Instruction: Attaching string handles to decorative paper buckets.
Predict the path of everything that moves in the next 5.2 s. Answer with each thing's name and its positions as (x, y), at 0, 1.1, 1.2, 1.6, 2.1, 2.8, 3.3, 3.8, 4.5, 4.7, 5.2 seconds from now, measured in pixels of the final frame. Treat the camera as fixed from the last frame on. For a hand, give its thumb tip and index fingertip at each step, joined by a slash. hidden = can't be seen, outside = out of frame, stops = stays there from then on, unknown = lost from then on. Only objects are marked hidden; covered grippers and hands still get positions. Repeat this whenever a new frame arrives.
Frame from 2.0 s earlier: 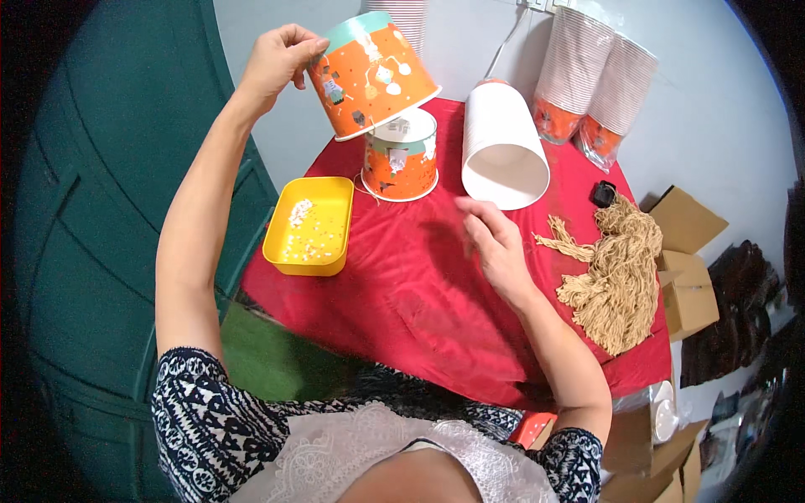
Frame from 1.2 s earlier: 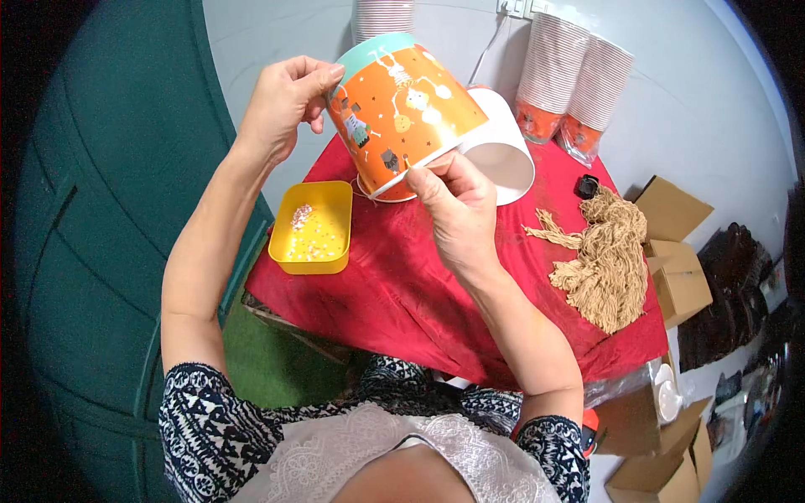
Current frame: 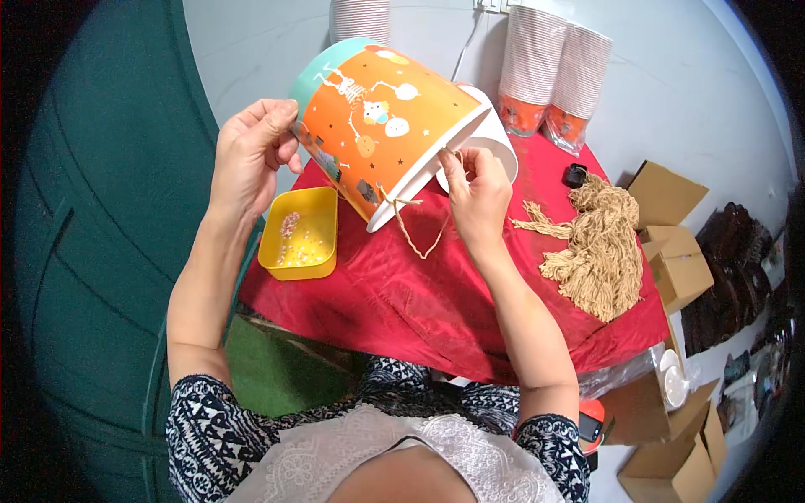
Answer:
orange Halloween paper bucket with string handle: (384, 126) (372, 147) (360, 134) (297, 86) (345, 114) (368, 136) (370, 147) (368, 153) (367, 151) (366, 150) (361, 146)
left hand: (286, 102)/(294, 112) (272, 111)/(291, 120) (264, 110)/(279, 118) (258, 74)/(252, 77) (315, 94)/(310, 96) (345, 116)/(341, 115) (345, 134)/(340, 129) (349, 140)/(342, 135) (355, 135)/(344, 133) (351, 134)/(341, 133) (345, 131)/(335, 132)
right hand: (446, 158)/(458, 162) (459, 179)/(453, 182) (446, 179)/(438, 169) (489, 205)/(474, 205) (479, 220)/(467, 226) (468, 233)/(461, 238) stops

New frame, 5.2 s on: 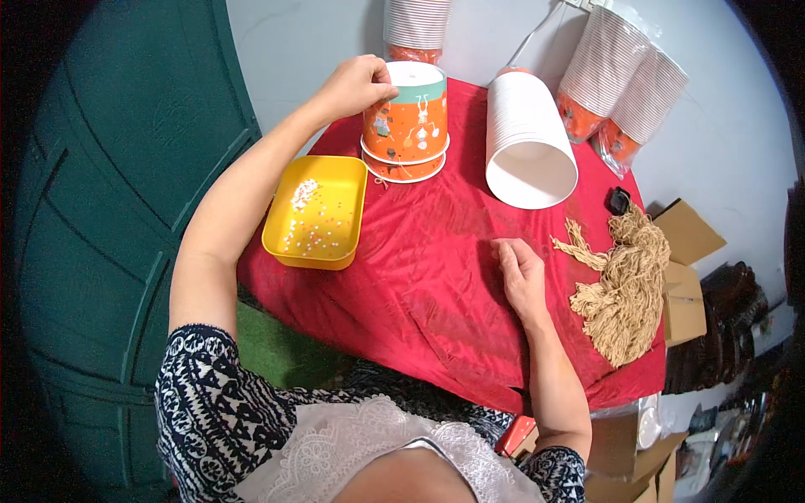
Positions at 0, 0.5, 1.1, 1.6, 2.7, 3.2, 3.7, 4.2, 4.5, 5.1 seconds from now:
orange Halloween paper bucket with string handle: (406, 114) (413, 109) (404, 101) (404, 100) (403, 102) (402, 99) (402, 100) (408, 103) (409, 106) (411, 123)
left hand: (391, 93)/(379, 92) (403, 85)/(388, 86) (384, 71)/(371, 74) (390, 67)/(376, 72) (392, 73)/(380, 75) (392, 67)/(377, 73) (391, 68)/(376, 74) (395, 73)/(383, 75) (408, 78)/(391, 77) (412, 106)/(398, 103)
right hand: (503, 245)/(493, 248) (495, 250)/(487, 250) (472, 240)/(470, 230) (419, 202)/(414, 191) (403, 185)/(408, 186) (424, 182)/(427, 182) (403, 188)/(406, 184) (408, 204)/(420, 201) (435, 263)/(443, 259) (471, 270)/(473, 269)

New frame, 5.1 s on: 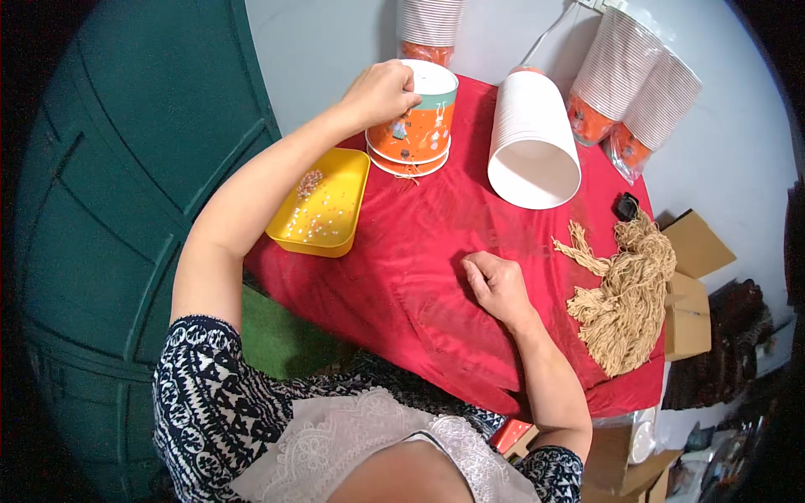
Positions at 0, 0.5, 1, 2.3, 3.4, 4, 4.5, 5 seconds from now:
orange Halloween paper bucket: (535, 171) (535, 171) (535, 171) (535, 171) (532, 168) (530, 171) (542, 184) (518, 154)
left hand: (416, 99)/(402, 95) (415, 104)/(403, 99) (413, 108)/(400, 104) (410, 109)/(401, 104) (494, 157)/(477, 154) (481, 161)/(478, 161) (472, 135)/(484, 142) (437, 140)/(452, 144)
right hand: (466, 265)/(468, 264) (468, 265)/(470, 264) (470, 263)/(470, 263) (469, 265)/(468, 264) (565, 184)/(579, 180) (568, 186)/(571, 183) (579, 206)/(575, 191) (569, 190)/(550, 192)

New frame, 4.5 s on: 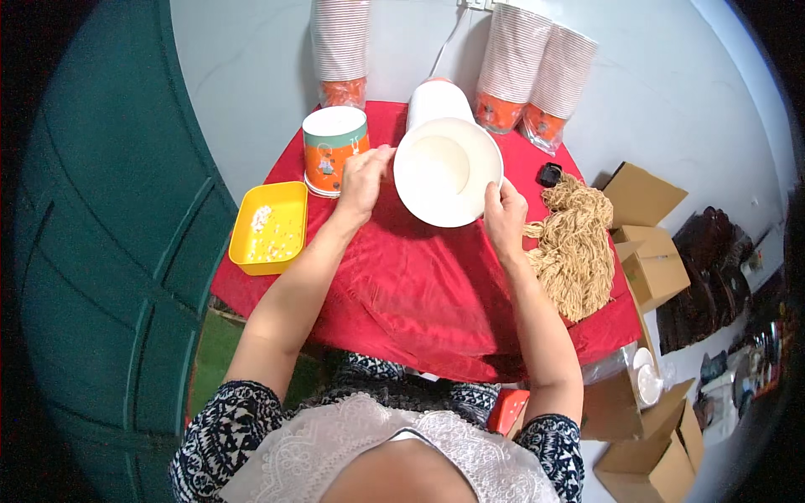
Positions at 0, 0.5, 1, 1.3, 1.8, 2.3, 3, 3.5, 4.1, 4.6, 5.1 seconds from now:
orange Halloween paper bucket: (448, 172) (420, 154) (415, 187) (426, 186) (421, 187) (402, 188) (396, 190) (394, 190) (386, 183) (391, 178) (395, 178)
left hand: (384, 150)/(397, 154) (358, 162)/(372, 162) (369, 189)/(364, 194) (380, 199)/(372, 202) (380, 201)/(372, 205) (363, 181)/(362, 192) (361, 182)/(356, 194) (359, 178)/(355, 189) (402, 224)/(398, 213) stops
right hand: (491, 183)/(487, 172) (477, 172)/(462, 179) (488, 184)/(475, 189) (484, 194)/(468, 198) (474, 200)/(454, 202) (439, 221)/(438, 222) (457, 208)/(444, 211) (436, 213)/(436, 204) (422, 220)/(425, 210) (412, 232)/(416, 221) (407, 235)/(412, 227)

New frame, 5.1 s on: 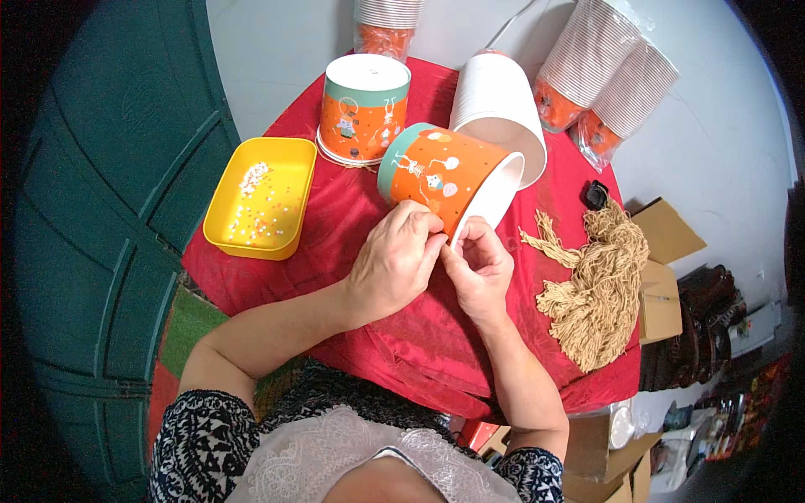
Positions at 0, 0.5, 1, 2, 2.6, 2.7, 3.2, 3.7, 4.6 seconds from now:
orange Halloween paper bucket: (448, 180) (447, 180) (446, 177) (445, 179) (448, 183) (448, 184) (460, 197) (449, 218) (440, 200)
left hand: (434, 237)/(435, 225) (430, 236)/(430, 224) (431, 238)/(432, 225) (427, 238)/(428, 227) (396, 201)/(392, 198) (365, 181)/(361, 180) (264, 189)/(255, 193) (293, 200)/(318, 156) (388, 151)/(392, 169)
right hand: (440, 247)/(448, 239) (436, 248)/(445, 240) (438, 248)/(446, 240) (432, 249)/(444, 245) (436, 248)/(447, 247) (443, 247)/(452, 249) (504, 209)/(498, 218) (532, 168)/(511, 169) (517, 224)/(490, 231)

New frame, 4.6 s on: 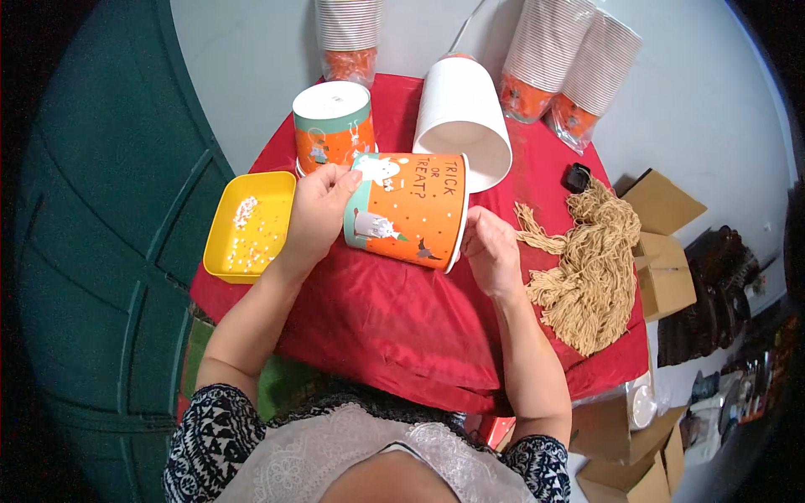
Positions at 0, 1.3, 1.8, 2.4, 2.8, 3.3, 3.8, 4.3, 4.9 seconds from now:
orange Halloween paper bucket: (406, 207) (403, 207) (408, 198) (400, 194) (413, 195) (410, 196) (416, 196) (415, 198) (388, 223)
left hand: (354, 170)/(361, 187) (345, 184)/(351, 193) (370, 205)/(348, 166) (403, 255)/(397, 246) (405, 256)/(394, 247) (396, 252)/(391, 248) (366, 217)/(362, 218) (265, 213)/(253, 226) (324, 271)/(334, 228)
right hand: (481, 218)/(458, 229) (448, 248)/(443, 244) (426, 253)/(429, 237) (416, 258)/(420, 243) (407, 266)/(414, 257) (403, 269)/(411, 257) (409, 265)/(419, 257) (406, 261)/(420, 259) (423, 264)/(415, 250)

